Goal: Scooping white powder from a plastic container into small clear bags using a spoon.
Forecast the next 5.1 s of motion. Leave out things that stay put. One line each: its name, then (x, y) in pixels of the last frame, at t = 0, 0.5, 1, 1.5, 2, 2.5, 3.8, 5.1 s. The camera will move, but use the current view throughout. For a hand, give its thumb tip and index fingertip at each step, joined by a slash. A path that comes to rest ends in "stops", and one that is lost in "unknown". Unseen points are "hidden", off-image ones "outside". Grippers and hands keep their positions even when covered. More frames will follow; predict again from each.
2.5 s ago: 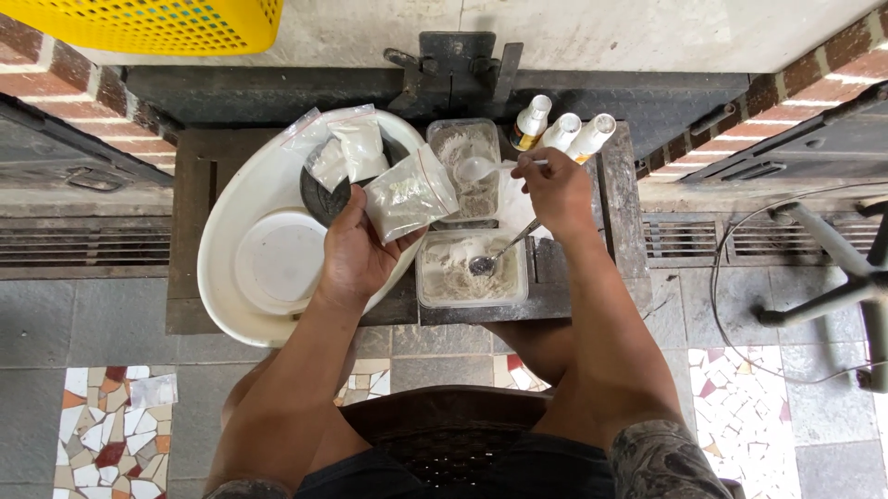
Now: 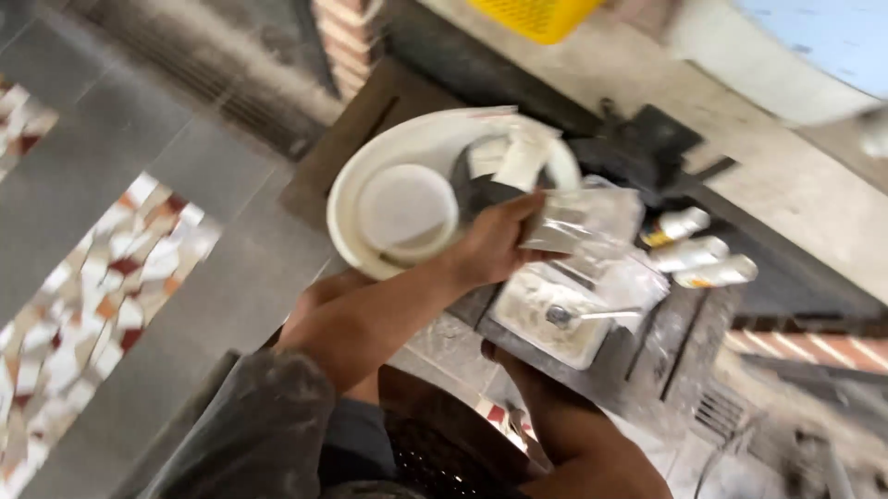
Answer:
small clear zip bag of white powder: (583, 223) (581, 223) (563, 215) (557, 211) (555, 213) (551, 214) (558, 225) (551, 218)
white plastic spoon: hidden (657, 255) (640, 261) (627, 244) (624, 247) (624, 246) (670, 258) (641, 248)
left hand: (557, 244)/(559, 207) (544, 187)/(570, 203) (525, 176)/(554, 195) (514, 174)/(543, 189) (513, 175)/(539, 191) (511, 175)/(537, 188) (523, 186)/(550, 202) (512, 179)/(543, 201)

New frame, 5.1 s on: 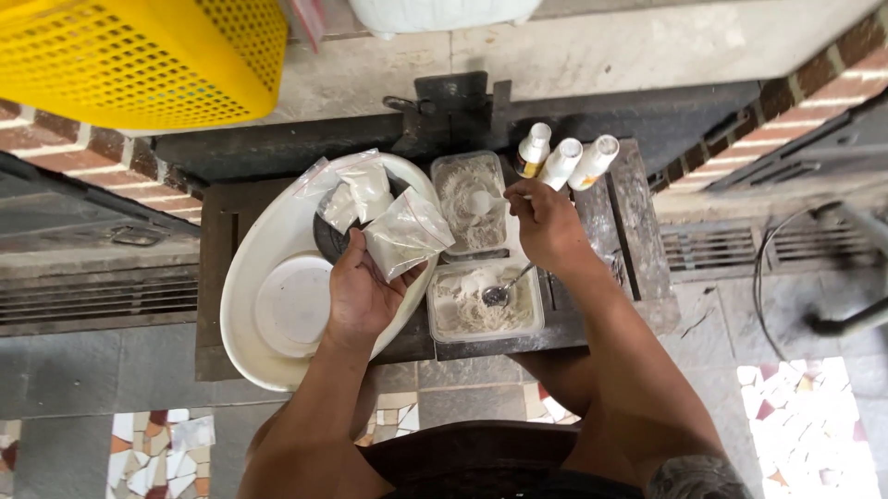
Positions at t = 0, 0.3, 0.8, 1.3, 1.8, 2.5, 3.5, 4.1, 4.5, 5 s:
small clear zip bag of white powder: (407, 233) (407, 234) (407, 236) (406, 236) (406, 236) (402, 238) (414, 243) (414, 241) stops
white plastic spoon: (501, 200) (497, 211) (491, 208) (497, 205) (493, 208) (528, 186) (486, 224) (477, 228) (460, 229) (469, 228)
right hand: (520, 196)/(509, 192) (499, 209)/(494, 204) (507, 203)/(498, 199) (508, 203)/(504, 200) (507, 202)/(498, 204) (573, 174)/(554, 180) (515, 219)/(498, 223) (508, 221)/(496, 227) (484, 217)/(473, 227) (496, 214)/(485, 224)

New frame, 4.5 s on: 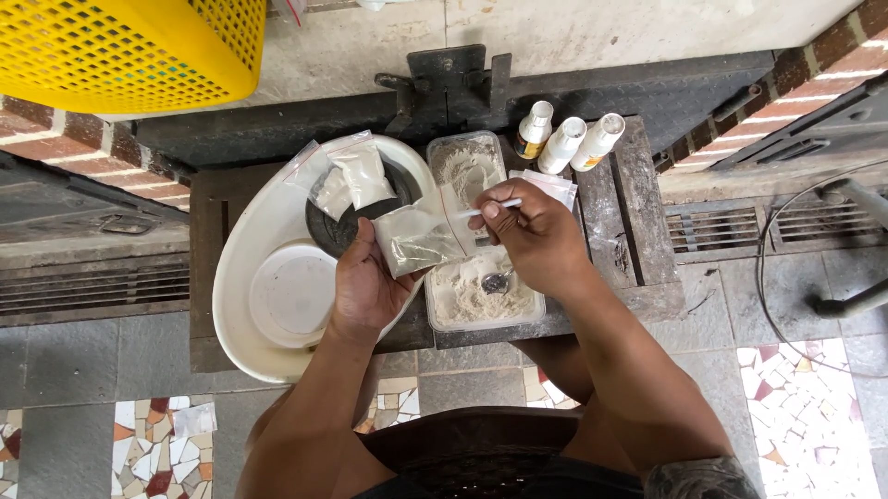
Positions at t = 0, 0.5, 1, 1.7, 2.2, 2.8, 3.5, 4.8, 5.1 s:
small clear zip bag of white powder: (422, 231) (423, 229) (390, 217) (394, 220) (396, 219) (396, 221) (401, 222) (422, 230) (419, 232)
white plastic spoon: (465, 213) (474, 212) (527, 173) (502, 200) (520, 186) (512, 191) (539, 172) (491, 208) (474, 214)
left hand: (360, 217)/(409, 211) (362, 216)/(409, 210) (329, 211)/(372, 198) (331, 211)/(376, 205) (333, 210)/(377, 202) (334, 211)/(378, 202) (338, 211)/(381, 203) (361, 217)/(407, 211) (359, 216)/(405, 210)
right hand: (490, 200)/(478, 210) (502, 197)/(491, 207) (573, 160)/(558, 163) (531, 191)/(517, 193) (550, 182)/(536, 183) (537, 186)/(523, 189) (574, 161)/(557, 162) (523, 201)/(509, 207) (506, 209)/(488, 214)

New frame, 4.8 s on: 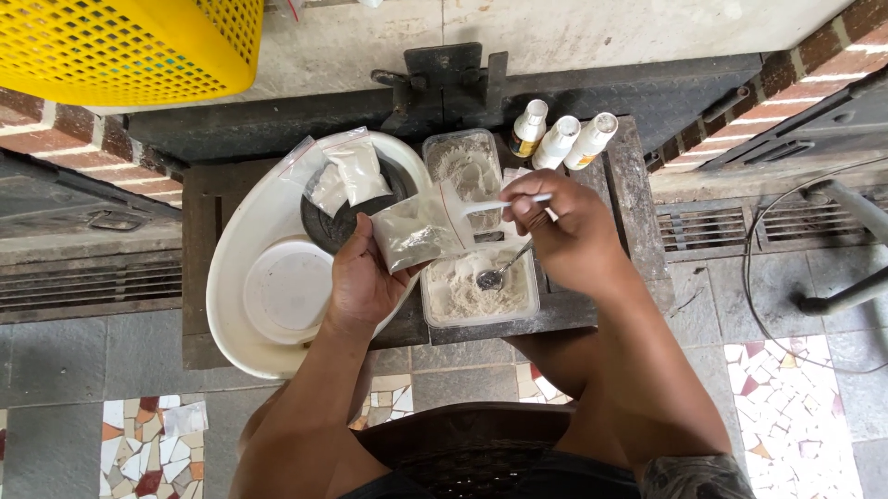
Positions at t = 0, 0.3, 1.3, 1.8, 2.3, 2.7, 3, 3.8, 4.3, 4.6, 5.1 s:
small clear zip bag of white powder: (419, 227) (416, 229) (386, 213) (384, 212) (385, 211) (389, 213) (391, 216) (392, 216) stops
white plastic spoon: (490, 205) (473, 211) (490, 184) (479, 159) (497, 157) (504, 164) (493, 173) (493, 172) (503, 172) (496, 174) (534, 154)
left hand: (358, 214)/(405, 208) (356, 213)/(403, 208) (331, 206)/(368, 194) (327, 206)/(365, 192) (325, 206)/(363, 190) (329, 207)/(368, 193) (332, 208)/(372, 195) (332, 209)/(372, 197) (332, 207)/(372, 198) (333, 208)/(373, 200) (338, 208)/(381, 203)
right hand: (521, 198)/(507, 204) (504, 206)/(487, 211) (517, 177)/(505, 178) (496, 165)/(486, 160) (527, 156)/(517, 156) (534, 156)/(523, 159) (510, 165)/(499, 164) (517, 167)/(509, 167) (520, 163)/(518, 165) (516, 164)/(509, 166) (582, 137)/(564, 146)

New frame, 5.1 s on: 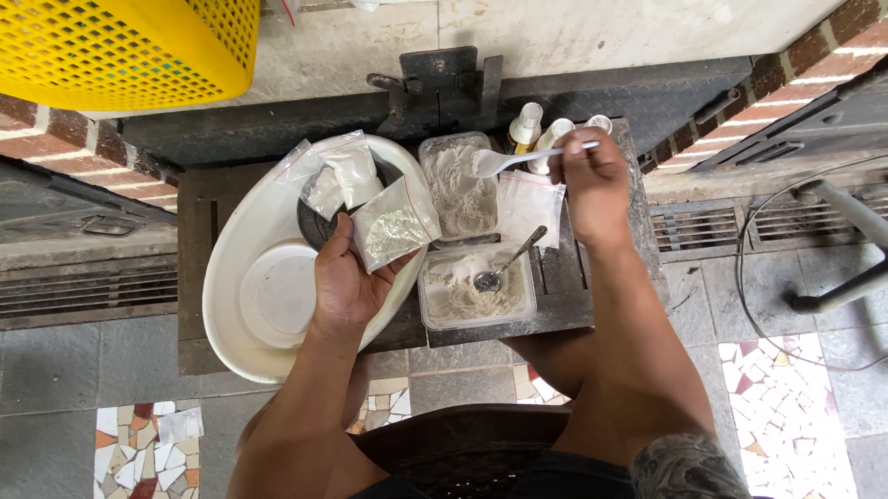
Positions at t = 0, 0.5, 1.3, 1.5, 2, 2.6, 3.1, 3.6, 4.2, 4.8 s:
white plastic spoon: (530, 157) (514, 185) (474, 219) (494, 203) (492, 185) (504, 174) (493, 181) (498, 179) (524, 162) (522, 181)
right hand: (578, 139)/(560, 148) (574, 161)/(558, 172) (513, 209)/(497, 218) (541, 195)/(525, 200) (524, 172)/(510, 174) (537, 166)/(525, 165) (520, 174)/(511, 175) (526, 171)/(513, 172) (570, 147)/(552, 154) (576, 158)/(561, 169)

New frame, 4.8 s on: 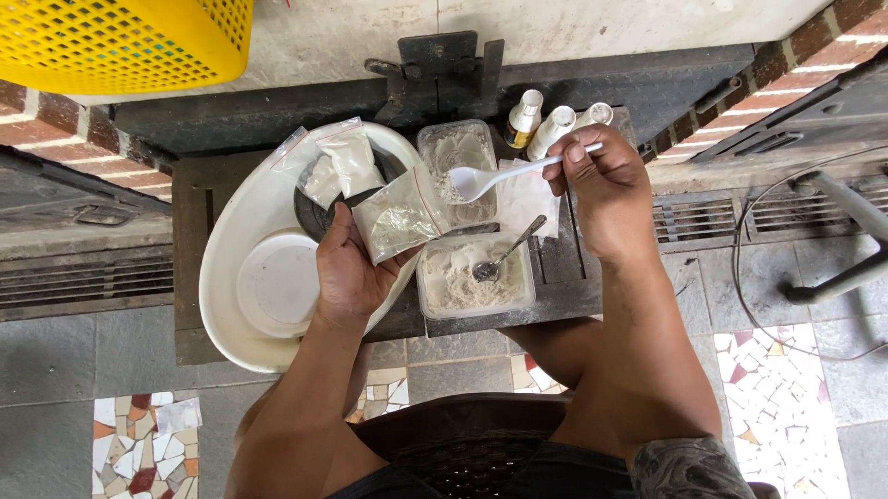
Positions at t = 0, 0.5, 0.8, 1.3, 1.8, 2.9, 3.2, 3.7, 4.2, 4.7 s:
white plastic spoon: (520, 169) (501, 180) (468, 199) (475, 198) (513, 164) (500, 168) (501, 171) (511, 165) (525, 161) (512, 171)
right hand: (576, 146)/(560, 158) (548, 165)/(537, 174) (501, 195)/(487, 199) (517, 184)/(497, 191) (583, 152)/(558, 159) (534, 162)/(518, 162) (533, 164)/(519, 164) (547, 154)/(531, 156) (591, 138)/(570, 147) (569, 150)/(550, 160)

